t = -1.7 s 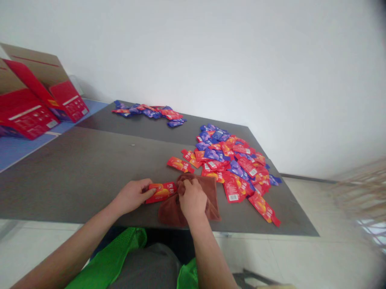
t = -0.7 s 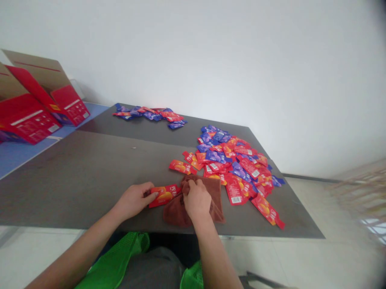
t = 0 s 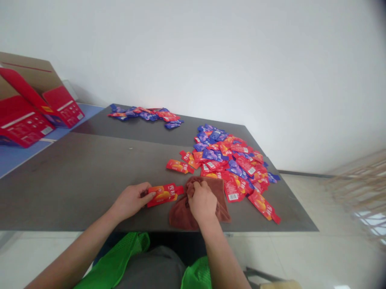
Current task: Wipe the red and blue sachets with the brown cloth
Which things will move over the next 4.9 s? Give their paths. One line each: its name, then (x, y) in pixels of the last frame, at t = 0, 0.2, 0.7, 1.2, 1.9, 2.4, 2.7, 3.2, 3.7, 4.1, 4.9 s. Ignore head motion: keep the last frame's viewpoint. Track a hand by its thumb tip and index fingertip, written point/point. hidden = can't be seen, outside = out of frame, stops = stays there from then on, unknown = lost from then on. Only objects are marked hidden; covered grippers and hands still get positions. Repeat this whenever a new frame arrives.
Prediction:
brown cloth: (198, 204) (203, 217) (202, 218) (202, 217) (203, 217) (156, 214) (175, 207) (175, 212) (184, 208) (189, 206) (197, 203)
red sachet: (163, 194) (164, 195) (163, 194) (163, 195) (163, 181) (163, 191) (163, 196) (165, 198) (167, 199) (168, 200) (174, 195)
left hand: (155, 193)/(149, 198) (154, 195)/(149, 199) (136, 203)/(142, 197) (147, 208)/(150, 197) (156, 187)/(149, 190) unknown
right hand: (193, 186)/(194, 189) (199, 200)/(199, 201) (199, 201)/(200, 203) (199, 201)/(200, 204) (198, 202)/(200, 204) (148, 206)/(149, 199) (170, 188)/(172, 188) (170, 192)/(172, 192) (176, 195)/(176, 194) (182, 193)/(181, 193) (190, 187)/(189, 186)

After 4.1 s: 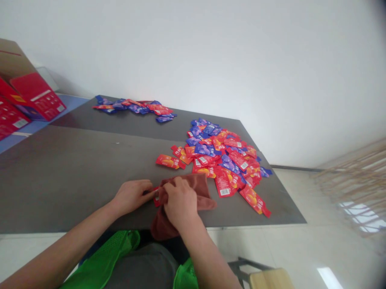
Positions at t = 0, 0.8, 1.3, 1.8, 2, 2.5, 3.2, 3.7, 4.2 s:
brown cloth: (179, 203) (187, 200) (185, 200) (182, 202) (187, 198) (184, 201) (172, 216) (187, 167) (156, 177)
red sachet: (157, 197) (164, 192) (164, 193) (162, 194) (168, 189) (171, 180) (184, 176) hidden hidden
right hand: (171, 190)/(171, 189) (180, 183)/(180, 182) (177, 183)/(176, 182) (172, 183)/(173, 182) (179, 181)/(180, 182) (173, 186)/(173, 185) (166, 191)/(169, 189) (190, 156)/(189, 155) (149, 163)/(148, 160)

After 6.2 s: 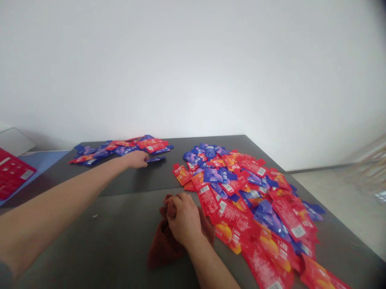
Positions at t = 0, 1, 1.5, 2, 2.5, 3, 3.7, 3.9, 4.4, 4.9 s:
brown cloth: (174, 234) outside (159, 286) (162, 277) (165, 269) (167, 270) (167, 266) (164, 271) (168, 272) (173, 269)
blue sachet: (154, 159) outside outside outside outside outside outside outside outside outside
left hand: (145, 165)/(145, 164) (125, 262)/(123, 267) (124, 273)/(126, 270) (127, 275)/(129, 271) (132, 275)/(130, 273) (134, 268)/(134, 269) (134, 267)/(133, 263) (135, 262)/(127, 269) (133, 264)/(125, 274) (134, 266)/(124, 276)
right hand: (168, 207)/(167, 205) outside/(127, 275) (137, 274)/(131, 250) unknown

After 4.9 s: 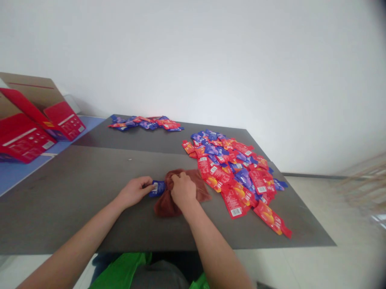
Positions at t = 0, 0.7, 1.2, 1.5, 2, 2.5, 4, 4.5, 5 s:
brown cloth: (177, 193) (172, 195) (169, 198) (185, 194) (186, 192) (188, 194) (191, 224) (190, 224) (182, 212)
blue sachet: (157, 189) (153, 190) (152, 193) (162, 189) (163, 189) (164, 188) (167, 189) (165, 184) (157, 189)
left hand: (155, 186)/(148, 191) (154, 187)/(150, 191) (154, 187)/(150, 191) (155, 186)/(149, 191) (155, 186)/(149, 191) (155, 186)/(149, 191) (155, 201)/(156, 190) (156, 186)/(153, 186) (158, 197)/(150, 201)
right hand: (174, 183)/(172, 181) (165, 181)/(167, 178) (164, 183)/(166, 180) (181, 183)/(180, 181) (183, 182)/(183, 180) (185, 184)/(185, 184) (186, 207)/(188, 211) (187, 211)/(188, 211) (173, 202)/(172, 195)

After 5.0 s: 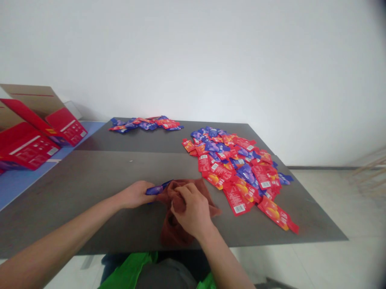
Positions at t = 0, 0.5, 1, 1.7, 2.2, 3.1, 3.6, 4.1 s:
brown cloth: (184, 211) (188, 192) (184, 191) (167, 207) (170, 206) (173, 204) (172, 205) (174, 203)
right hand: (174, 202)/(173, 195) (182, 177)/(184, 176) (177, 176)/(179, 176) (162, 188)/(162, 185) (162, 187)/(164, 186) (163, 186)/(166, 187) (160, 191)/(163, 188) (166, 188)/(168, 184)

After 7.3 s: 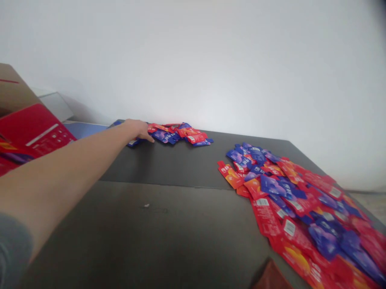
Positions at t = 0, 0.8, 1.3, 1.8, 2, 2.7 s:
blue sachet: hidden (155, 173) outside outside outside outside

